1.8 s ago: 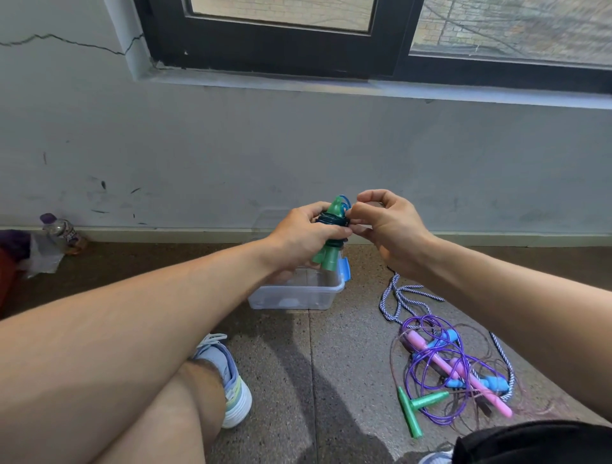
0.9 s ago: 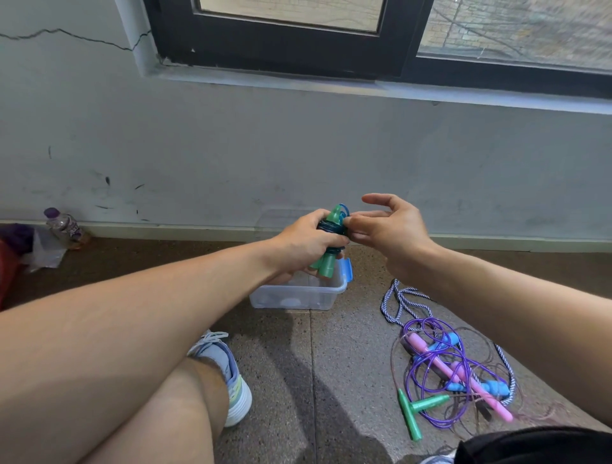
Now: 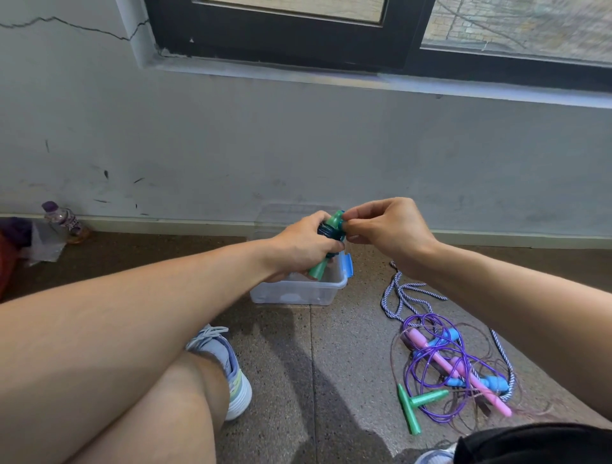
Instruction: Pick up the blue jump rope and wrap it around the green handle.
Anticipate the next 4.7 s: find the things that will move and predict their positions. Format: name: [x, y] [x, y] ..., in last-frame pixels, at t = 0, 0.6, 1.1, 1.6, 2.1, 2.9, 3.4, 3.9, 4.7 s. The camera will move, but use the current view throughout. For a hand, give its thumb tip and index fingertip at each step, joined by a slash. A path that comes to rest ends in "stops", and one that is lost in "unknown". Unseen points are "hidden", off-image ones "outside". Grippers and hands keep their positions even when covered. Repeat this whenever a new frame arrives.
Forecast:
blue jump rope with green handles: [329, 236] [323, 256] [313, 251] [323, 240] [323, 262] [330, 266] [309, 244] [320, 236] [307, 249]
left hand: [344, 245]/[342, 231] [343, 253]/[340, 251] [328, 267]/[324, 259] [336, 260]/[332, 249] [337, 286]/[334, 276] [357, 285]/[334, 280] [331, 222]/[322, 235] [329, 209]/[328, 227] [292, 264]/[281, 251]
right hand: [344, 229]/[344, 223] [339, 234]/[337, 234] [339, 220]/[339, 221] [334, 237]/[336, 230] [337, 255]/[341, 250] [329, 256]/[341, 254] [344, 240]/[352, 249] [313, 261]/[317, 264] [317, 263]/[323, 263]

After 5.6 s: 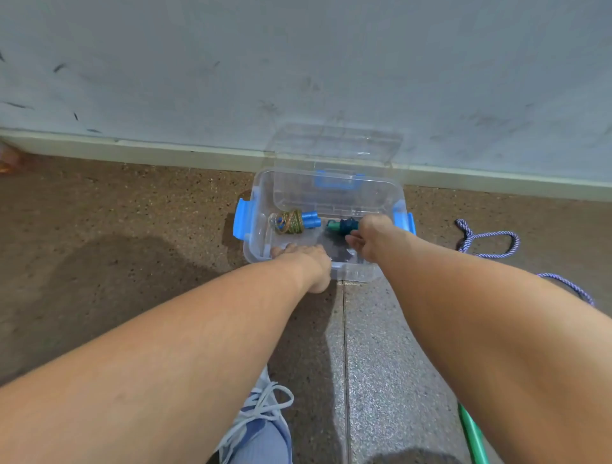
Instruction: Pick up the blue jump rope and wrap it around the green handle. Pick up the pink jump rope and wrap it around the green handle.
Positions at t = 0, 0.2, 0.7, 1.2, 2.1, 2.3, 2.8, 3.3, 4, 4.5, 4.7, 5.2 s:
blue jump rope with green handles: [345, 227] [346, 226] hidden hidden hidden [382, 267] stops
pink jump rope with green handles: [472, 435] [472, 435] [472, 435] [477, 432] outside hidden outside outside outside outside outside outside
left hand: [316, 270]/[312, 249] [318, 272]/[313, 249] [394, 263]/[388, 227] outside/[589, 286] outside/[601, 204] outside outside outside [499, 400]/[517, 355] [512, 334]/[499, 355] [472, 351]/[456, 356] [405, 338]/[379, 338]
right hand: [362, 225]/[357, 225] [361, 226]/[356, 222] [488, 199]/[471, 189] [506, 423]/[502, 422] outside unknown

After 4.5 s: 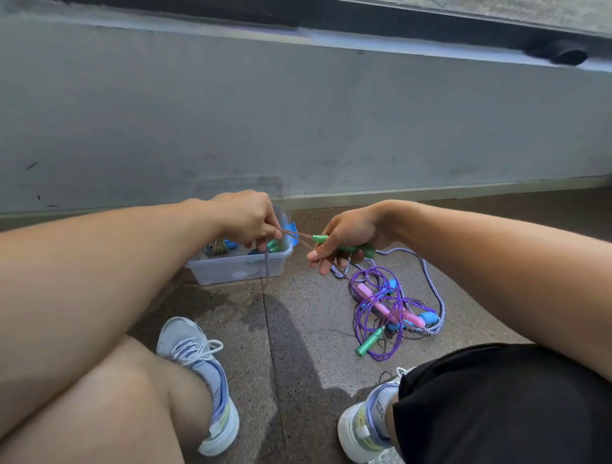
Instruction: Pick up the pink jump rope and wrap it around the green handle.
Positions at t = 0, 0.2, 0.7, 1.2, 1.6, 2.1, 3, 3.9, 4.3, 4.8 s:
pink jump rope with green handles: [339, 245] [350, 243] [363, 249] [376, 249] [346, 237] [370, 246] [358, 242] [356, 242] [368, 256] [303, 209]
left hand: [283, 234]/[281, 244] [273, 247]/[269, 251] [250, 252]/[237, 254] [184, 269]/[188, 257] [300, 255]/[305, 243] [210, 246]/[206, 240] [260, 253]/[252, 255] [249, 242]/[243, 238] [164, 235]/[157, 220] [323, 220]/[324, 221]
right hand: [312, 261]/[318, 266] [320, 262]/[327, 264] [338, 270]/[339, 272] [348, 270]/[353, 277] [308, 252]/[312, 263] [342, 272]/[347, 276] [324, 260]/[328, 268] [326, 261]/[327, 268] [336, 261]/[340, 265] [296, 175]/[283, 191]

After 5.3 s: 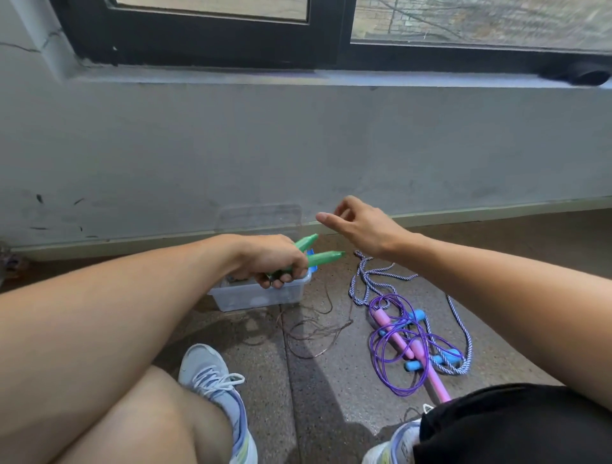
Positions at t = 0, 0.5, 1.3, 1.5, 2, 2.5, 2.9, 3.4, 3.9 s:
pink jump rope with green handles: [304, 255] [314, 246] [301, 249] [303, 244] [291, 213] [298, 220] [298, 236] [324, 230] [289, 226]
left hand: [297, 274]/[299, 275] [321, 266]/[318, 257] [321, 278]/[308, 269] [327, 268]/[308, 264] [311, 232]/[294, 233] [302, 198]/[284, 232] [329, 231]/[289, 244] [321, 203]/[296, 236] [281, 204]/[263, 231]
right hand: [319, 210]/[336, 224] [321, 213]/[337, 231] [308, 235]/[310, 244] [304, 233]/[307, 243] [328, 217]/[317, 223] [296, 236]/[297, 241] [307, 233]/[312, 230] [328, 222]/[322, 224] [312, 223]/[321, 227]

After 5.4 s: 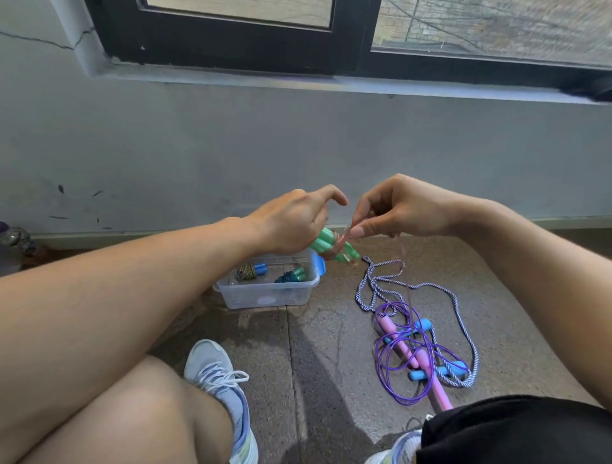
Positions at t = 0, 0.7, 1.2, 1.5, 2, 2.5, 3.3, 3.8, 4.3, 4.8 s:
pink jump rope with green handles: [331, 244] [278, 198] [330, 229] [322, 194] [233, 190] [316, 221] [281, 235] [349, 228] [248, 201] [301, 231]
left hand: [324, 204]/[343, 201] [245, 180]/[250, 171] [332, 186]/[338, 163] [327, 163]/[323, 195] [216, 170]/[222, 201] [320, 195]/[305, 225] [291, 211]/[269, 227] [371, 204]/[364, 175] [236, 180]/[234, 212] [305, 205]/[297, 231]
right hand: [350, 234]/[354, 233] [299, 250]/[294, 276] [336, 200]/[342, 220] [339, 210]/[331, 228] [360, 290]/[381, 315] [309, 278]/[315, 233] [329, 209]/[328, 233] [350, 206]/[346, 217] [348, 259]/[351, 274] [381, 318]/[383, 276]

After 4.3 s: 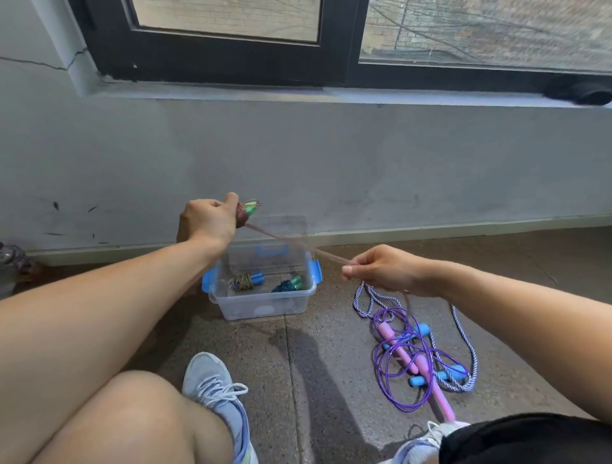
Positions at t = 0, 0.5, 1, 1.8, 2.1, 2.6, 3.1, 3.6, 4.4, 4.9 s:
pink jump rope with green handles: [241, 213] [294, 242] [294, 222] [339, 241] [303, 220] [308, 259] [319, 232] [296, 247] [329, 228] [331, 226]
left hand: [229, 193]/[228, 225] [297, 216]/[291, 242] [288, 198]/[279, 232] [325, 205]/[336, 177] [275, 195]/[282, 189] [305, 214]/[303, 245] [305, 194]/[316, 207] [288, 207]/[292, 200] [325, 210]/[328, 221] [324, 211]/[338, 210]
right hand: [342, 268]/[345, 282] [377, 325]/[378, 282] [292, 255]/[287, 274] [335, 214]/[334, 223] [305, 271]/[294, 268] [305, 227]/[309, 226] [324, 237]/[324, 244] [291, 275]/[292, 289] [340, 227]/[320, 227] [345, 232]/[339, 222]

